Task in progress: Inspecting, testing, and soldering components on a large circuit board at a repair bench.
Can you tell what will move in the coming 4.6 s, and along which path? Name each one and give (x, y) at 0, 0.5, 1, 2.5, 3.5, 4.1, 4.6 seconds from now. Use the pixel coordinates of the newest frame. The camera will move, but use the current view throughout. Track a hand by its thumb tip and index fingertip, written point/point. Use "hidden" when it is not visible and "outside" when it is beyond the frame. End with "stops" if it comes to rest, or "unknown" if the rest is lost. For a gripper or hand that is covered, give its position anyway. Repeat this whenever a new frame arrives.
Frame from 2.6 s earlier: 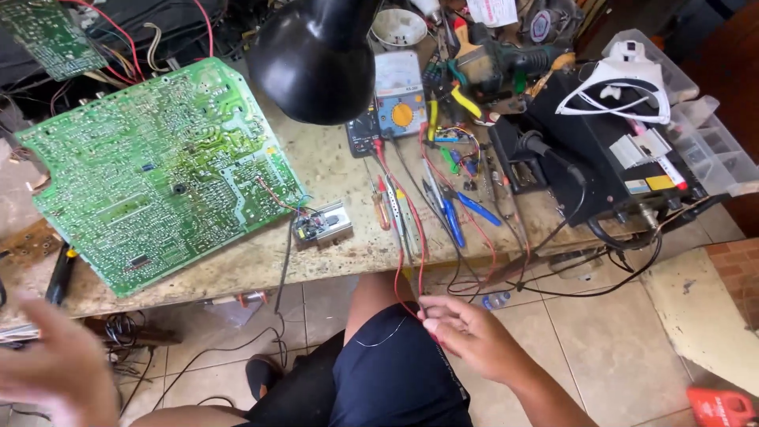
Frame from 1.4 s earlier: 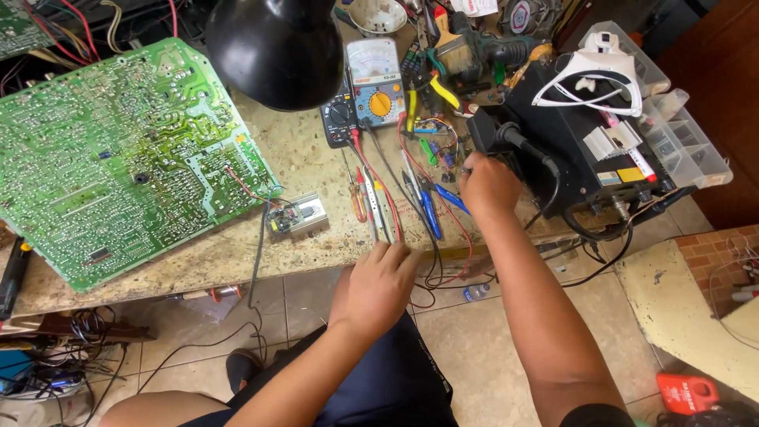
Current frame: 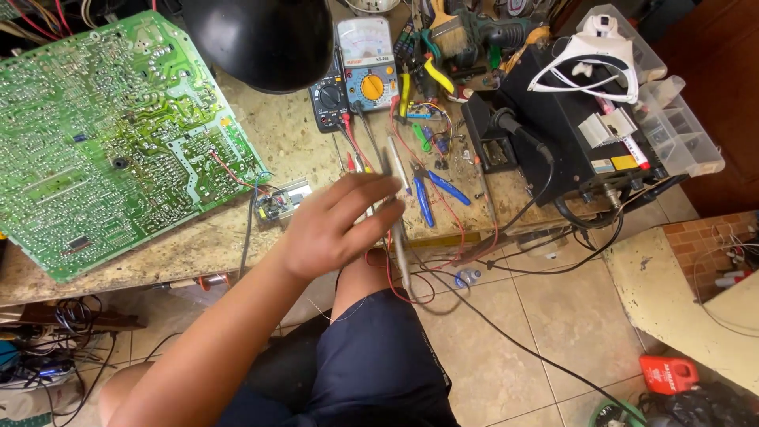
grey test probe with black tip: (400, 243) (187, 381) (328, 173) (301, 174) hidden hidden hidden
dark grey test probe with black lead: hidden hidden (582, 215) (138, 298) (201, 197) (209, 195) (210, 195)
grey test probe with red tip and red lead: (484, 190) (484, 190) (484, 190) hidden (264, 89) (258, 98) (254, 104)
left hand: (391, 211)/(404, 209) (225, 359)/(189, 392) (304, 179)/(327, 156) (139, 273)/(120, 258) (192, 157)/(180, 151) (193, 151)/(186, 142) (194, 149)/(187, 141)

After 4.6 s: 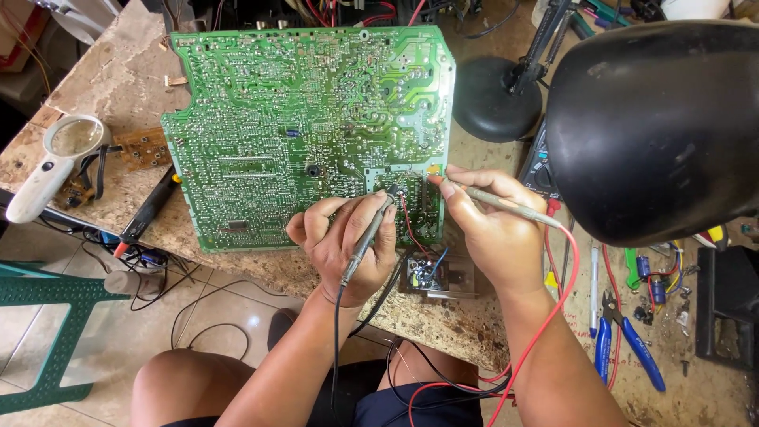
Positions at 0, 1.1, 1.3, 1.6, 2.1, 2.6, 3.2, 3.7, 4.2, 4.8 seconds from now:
dark grey test probe with black lead: (365, 241) (365, 242) (367, 241) (368, 240) (367, 240) (365, 241) (365, 243) (350, 251) (330, 297) outside
grey test probe with red tip and red lead: (492, 199) (479, 205) (479, 204) (477, 205) (487, 201) (489, 200) (481, 204) (499, 205) (488, 224) outside
left hand: (390, 210)/(385, 196) (391, 212)/(389, 197) (391, 211)/(387, 196) (392, 212)/(389, 196) (391, 211)/(386, 197) (389, 212)/(384, 197) (389, 215)/(385, 199) (372, 229)/(363, 208) (366, 278)/(358, 252) outside/(458, 397)
right hand: (443, 186)/(450, 176) (436, 193)/(442, 182) (437, 192)/(442, 182) (434, 195)/(440, 183) (440, 190)/(447, 180) (442, 189)/(449, 180) (434, 196)/(442, 186) (448, 185)/(455, 174) (443, 218)/(430, 212) outside

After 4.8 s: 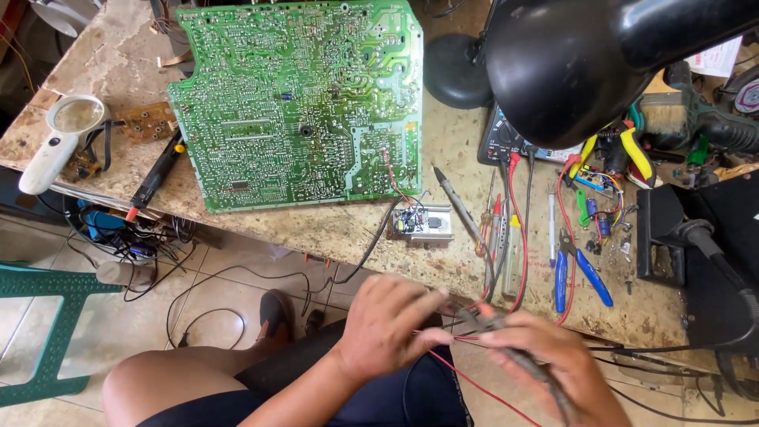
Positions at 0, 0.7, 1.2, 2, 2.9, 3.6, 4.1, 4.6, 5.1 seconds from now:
dark grey test probe with black lead: (510, 348) (551, 226) stops
grey test probe with red tip and red lead: (522, 353) (571, 226) stops
soldering iron: (709, 249) (709, 249) (709, 249) (709, 249) (571, 248) (507, 232) (488, 223) (487, 186) (470, 192)
thin blue wire: (420, 198) (398, 201) (386, 192) hidden (405, 176) (374, 179) (368, 178) (372, 172) (376, 173)
left hand: (450, 331)/(441, 292) (390, 205)/(392, 204) (374, 188)/(375, 191) (388, 162)/(384, 165) (390, 177)/(387, 159) (361, 161)/(365, 159) (358, 164)/(364, 162) (364, 154)/(366, 158) (367, 151)/(369, 153)
right hand: (496, 361)/(486, 338) (635, 268)/(652, 255) (677, 280)/(692, 273) (695, 336)/(711, 307) (573, 287)/(595, 268) (508, 264)/(528, 256) (493, 243)/(514, 223) (485, 188)/(496, 175) (477, 199)/(482, 185)

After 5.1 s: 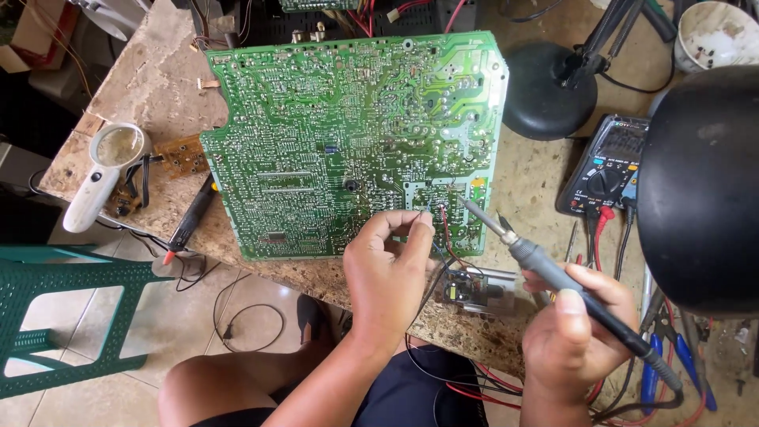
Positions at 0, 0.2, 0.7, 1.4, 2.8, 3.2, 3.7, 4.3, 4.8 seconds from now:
soldering iron: (555, 279) (540, 276) (535, 280) (521, 277) (518, 276) (517, 276) (517, 276) (521, 278) (523, 278)
right hand: (567, 297)/(573, 273) (552, 298)/(563, 277) (538, 294)/(549, 273) (520, 292)/(529, 270) (516, 290)/(529, 268) (516, 290)/(526, 268) (515, 291)/(528, 269) (520, 292)/(532, 271) (524, 292)/(536, 272)

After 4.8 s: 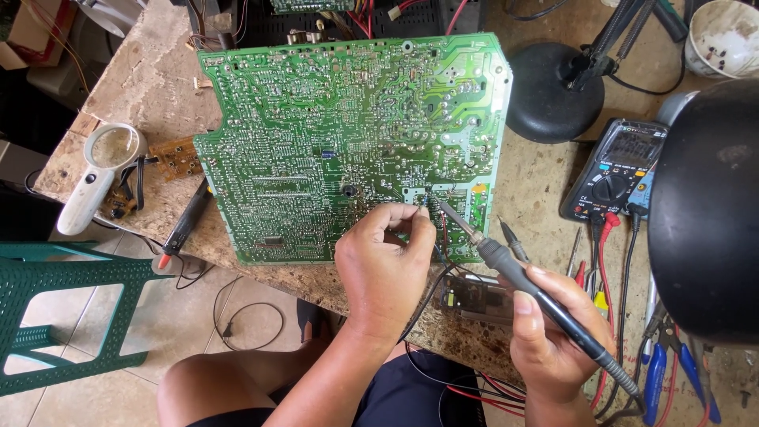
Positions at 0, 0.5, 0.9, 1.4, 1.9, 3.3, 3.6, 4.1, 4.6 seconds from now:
soldering iron: (523, 280) (539, 286) (622, 313) outside outside hidden hidden hidden hidden
white magnifying glass: (100, 174) (100, 174) (100, 174) hidden hidden (415, 244) (426, 250) (419, 252) (237, 242)
left hand: (420, 215)/(421, 219) (423, 219)/(425, 218) (310, 252)/(296, 241) unknown
right hand: (523, 294)/(536, 274) (545, 309)/(559, 287) (650, 332)/(600, 333) outside outside (548, 332)/(558, 324) (549, 328)/(557, 322) (549, 328)/(557, 321) (551, 334)/(559, 325)

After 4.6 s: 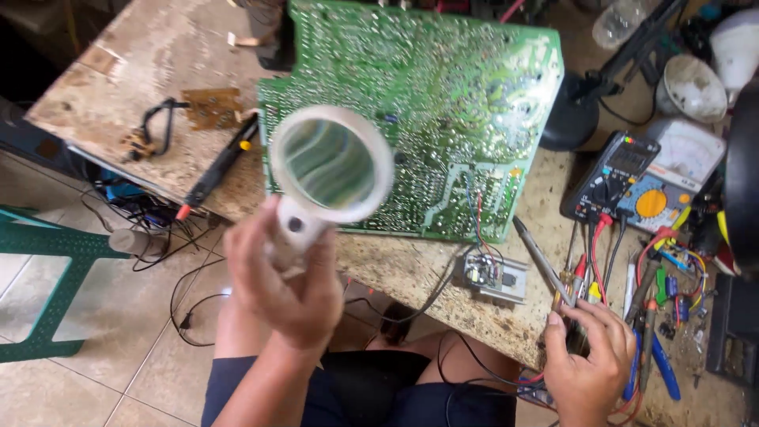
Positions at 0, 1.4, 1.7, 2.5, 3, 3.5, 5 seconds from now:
grey test probe with black tip: (542, 261) (542, 261) (566, 279) (641, 331) (706, 374) hidden (717, 330)
white magnifying glass: (318, 190) (126, 105) (126, 105) (126, 105) (126, 105) (126, 105) hidden
left hand: (326, 228)/(267, 205) (259, 324)/(247, 307) (270, 331)/(256, 312) outside outside (574, 305)/(577, 307) (596, 285)/(600, 279)
right hand: (556, 317)/(564, 308) (601, 348)/(597, 337) (580, 303)/(592, 281) outside (677, 390)/(669, 392) (601, 349)/(626, 357) (650, 341)/(675, 375)

